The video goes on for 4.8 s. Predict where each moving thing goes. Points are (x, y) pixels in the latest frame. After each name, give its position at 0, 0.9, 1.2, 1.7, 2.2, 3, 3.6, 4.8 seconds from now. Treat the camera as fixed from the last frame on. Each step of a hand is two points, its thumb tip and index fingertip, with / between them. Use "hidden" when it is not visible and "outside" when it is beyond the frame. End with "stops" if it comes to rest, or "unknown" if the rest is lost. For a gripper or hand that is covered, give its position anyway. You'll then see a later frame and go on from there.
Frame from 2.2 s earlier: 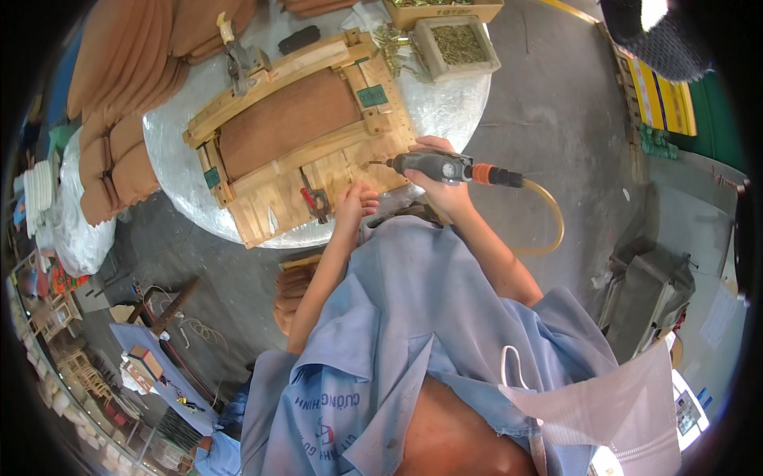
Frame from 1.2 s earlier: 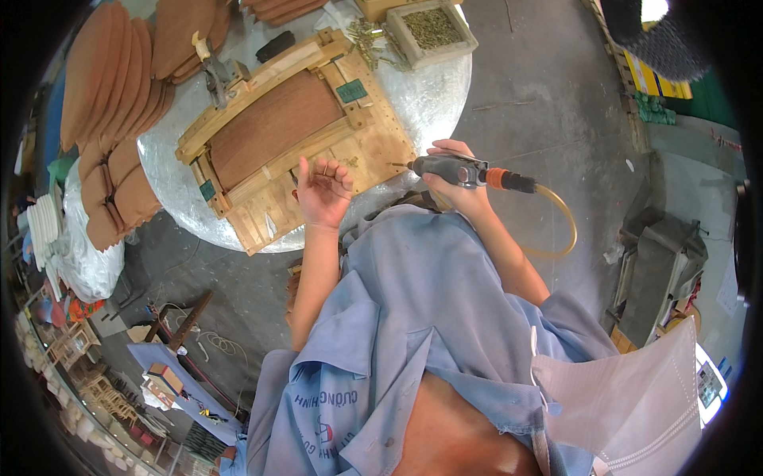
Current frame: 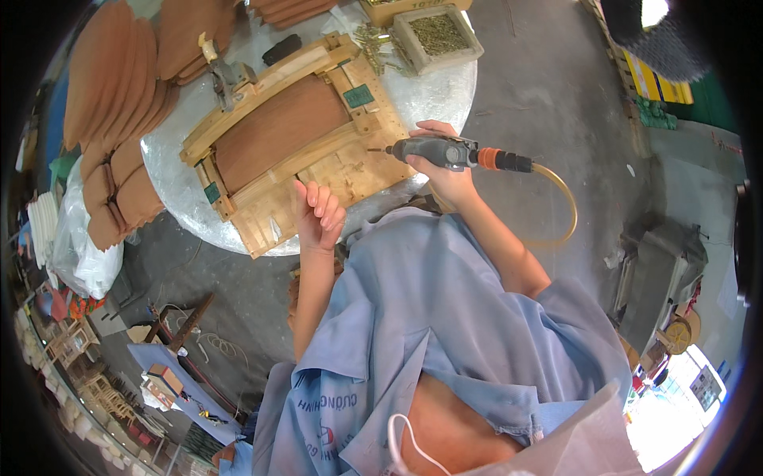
grey pneumatic screwdriver with yellow hose: (444, 152) (453, 160) (457, 162) (451, 160) (448, 161) (451, 163) (456, 162) (476, 184)
left hand: (293, 183)/(310, 205) (344, 154)/(355, 163) (344, 151)/(351, 159) (348, 157)/(355, 162) (345, 158)/(348, 159) (351, 165)/(353, 162) (338, 173)/(341, 171) (334, 168)/(348, 164)
right hand: (410, 160)/(421, 126) (418, 161)/(434, 126) (422, 164)/(438, 130) (413, 168)/(427, 134) (411, 169)/(423, 135) (419, 168)/(431, 137) (426, 165)/(437, 135) (446, 185)/(460, 162)

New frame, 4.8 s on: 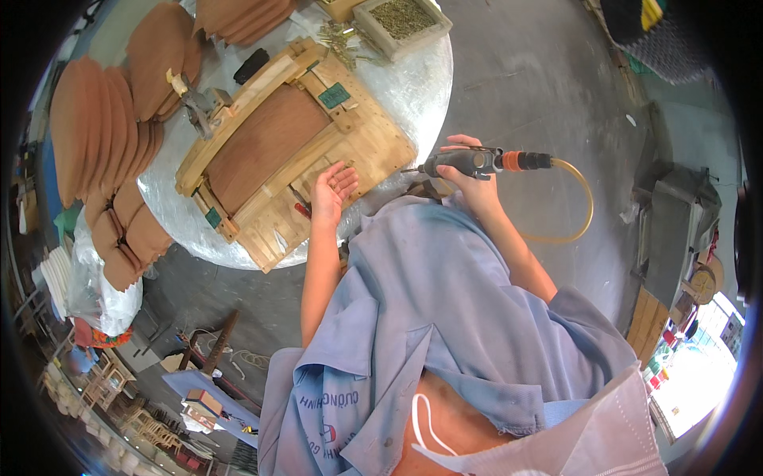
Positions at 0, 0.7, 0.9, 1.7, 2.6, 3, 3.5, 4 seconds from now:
grey pneumatic screwdriver with yellow hose: (470, 162) (461, 161) (466, 166) (469, 161) (466, 145) (459, 115) (372, 46) (339, 41)
left hand: (328, 170)/(342, 164) (323, 172)/(331, 167) (345, 175)/(351, 175) (362, 172)/(364, 170) (358, 175)/(363, 180) (318, 152)/(330, 156) (316, 104)/(310, 89) (322, 108)/(317, 91)
right hand: (439, 169)/(450, 142) (434, 171)/(443, 143) (436, 174)/(445, 144) (434, 171)/(444, 136) (441, 154)/(443, 127) (424, 120)/(437, 88) (334, 66)/(347, 31) (309, 64)/(313, 31)

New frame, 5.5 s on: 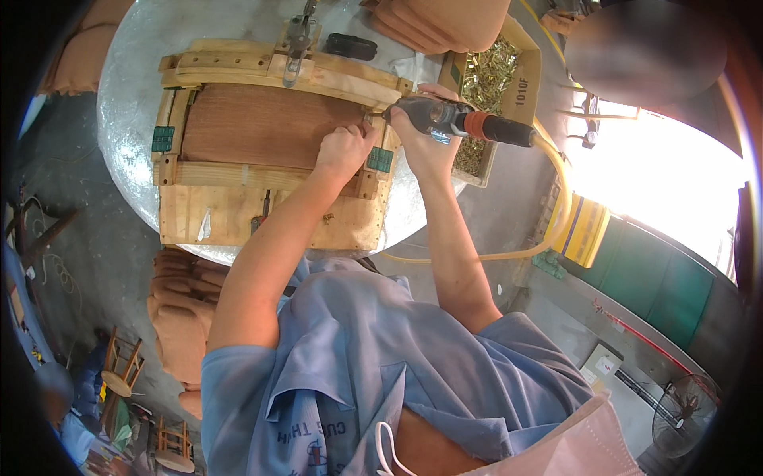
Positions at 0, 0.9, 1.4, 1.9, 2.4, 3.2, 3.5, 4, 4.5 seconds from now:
grey pneumatic screwdriver with yellow hose: (439, 117) (476, 204) (468, 270) (473, 284) (468, 260) (462, 245) (469, 180) (451, 145) (451, 145)
handful of small brass screws: hidden (324, 163) (333, 203) (334, 210) hidden hidden hidden hidden hidden
left hand: (355, 142)/(362, 125) (327, 143)/(339, 138) (331, 174)/(357, 169) (343, 186)/(358, 180) (334, 183)/(344, 191) (332, 174)/(340, 180) (311, 131)/(308, 145) stops
right hand: (397, 110)/(422, 91) (440, 187)/(473, 165) (436, 261)/(467, 230) (445, 275)/(477, 245) (448, 257)/(474, 224) (424, 233)/(461, 207) (432, 163)/(465, 141) (414, 134)/(439, 112) (413, 134)/(442, 113)

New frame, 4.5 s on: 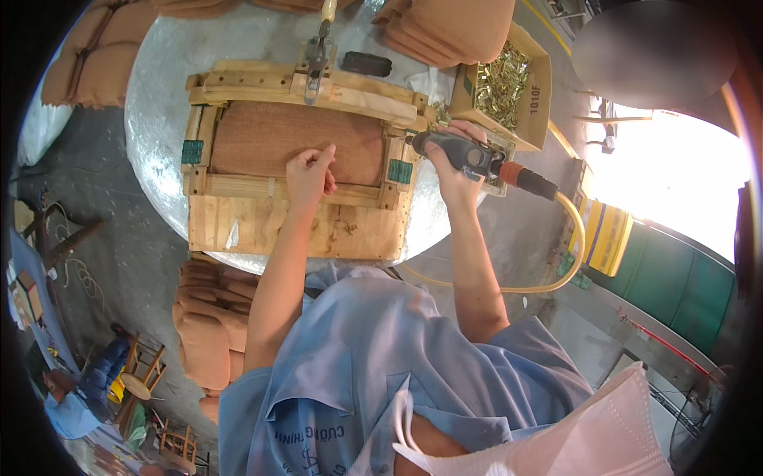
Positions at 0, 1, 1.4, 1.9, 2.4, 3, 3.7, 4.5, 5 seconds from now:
grey pneumatic screwdriver with yellow hose: (464, 155) (458, 120) (442, 112) (417, 258) (328, 292) (328, 298) (452, 155) (441, 140) (443, 121)
handful of small brass screws: hidden hidden hidden (286, 194) (242, 197) (251, 194) hidden hidden hidden
left hand: (333, 147)/(331, 164) (335, 147)/(331, 165) (335, 148)/(332, 165) (272, 155)/(312, 165) (237, 158)/(270, 166) (254, 165)/(281, 173) (260, 149)/(249, 168) stops
right hand: (428, 146)/(453, 124) (418, 117)/(438, 96) (406, 116)/(421, 99) (371, 242)/(413, 212) (285, 272)/(342, 234) (283, 272)/(346, 241) (424, 135)/(453, 130) (409, 126)/(435, 113) (403, 121)/(422, 100)

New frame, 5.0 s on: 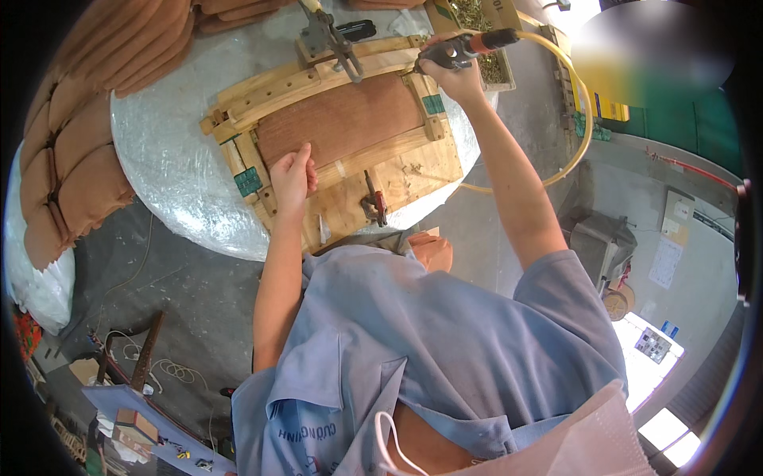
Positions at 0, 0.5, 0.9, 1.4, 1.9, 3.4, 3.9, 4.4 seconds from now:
grey pneumatic screwdriver with yellow hose: (453, 51) (493, 162) (475, 194) (489, 201) (482, 204) (318, 110) (307, 110) (303, 111)
left hand: (308, 145)/(308, 166) (272, 155)/(313, 143) (286, 157)/(331, 143) (316, 176)/(332, 174) (303, 174)/(314, 171) (258, 137)/(249, 152) (260, 139)/(258, 151) (260, 139)/(259, 152)
right hand: (420, 64)/(426, 41) (466, 159)/(494, 112) (448, 200)/(470, 150) (467, 205)/(488, 156) (455, 206)/(480, 159) (272, 132)/(285, 87) (264, 132)/(272, 92) (260, 135)/(270, 93)

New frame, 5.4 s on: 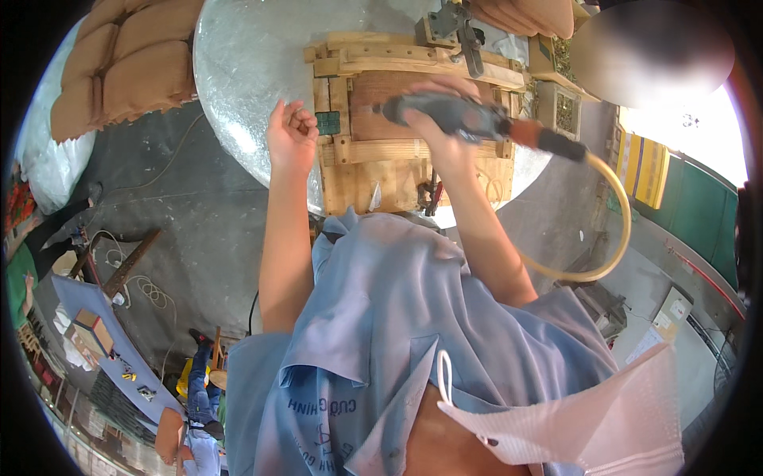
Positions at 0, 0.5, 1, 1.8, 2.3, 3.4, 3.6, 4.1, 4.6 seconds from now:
grey pneumatic screwdriver with yellow hose: (458, 117) (500, 205) (503, 221) (518, 207) (509, 159) (407, 69) (408, 67) (380, 49) (361, 40)
handful of small brass screws: hidden (358, 149) (357, 171) hidden hidden hidden hidden hidden hidden
left hand: (282, 104)/(302, 104) (335, 118)/(366, 110) (353, 141)/(369, 142) (373, 152)/(377, 153) (356, 119)/(331, 106) (351, 103)/(310, 87) stops
right hand: (406, 113)/(432, 79) (458, 196)/(494, 162) (464, 213)/(501, 181) (492, 199)/(517, 167) (470, 143)/(501, 118) (366, 80)/(381, 54) (368, 78)/(381, 52) (345, 72)/(356, 41) (334, 64)/(347, 33)

